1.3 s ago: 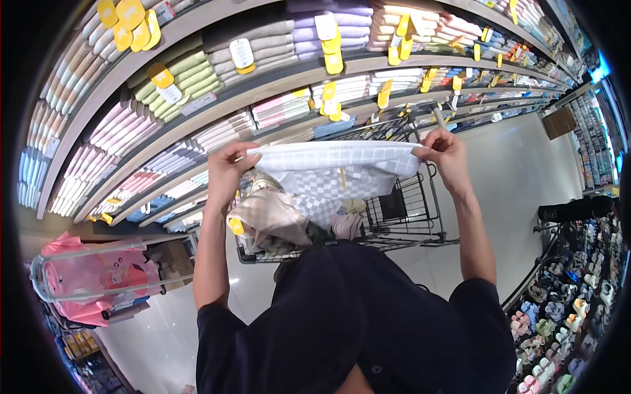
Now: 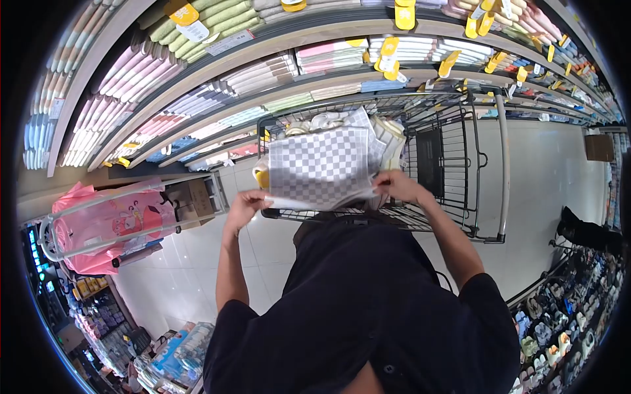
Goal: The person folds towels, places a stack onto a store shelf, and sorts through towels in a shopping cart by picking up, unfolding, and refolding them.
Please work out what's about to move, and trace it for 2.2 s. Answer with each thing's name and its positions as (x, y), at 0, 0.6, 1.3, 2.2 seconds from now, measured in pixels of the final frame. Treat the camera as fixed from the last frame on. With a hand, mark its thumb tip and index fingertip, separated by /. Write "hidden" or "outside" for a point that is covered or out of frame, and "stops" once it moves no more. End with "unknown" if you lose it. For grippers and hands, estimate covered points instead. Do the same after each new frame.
gray and white checkered towel: (318, 169) (318, 158) (320, 154) (344, 152)
left hand: (270, 201)/(269, 198) (276, 144)/(273, 139) (275, 144)/(272, 143) (269, 139)/(266, 133)
right hand: (378, 189)/(374, 186) (359, 135)/(362, 131) (365, 131)/(366, 127) (419, 142)/(422, 137)

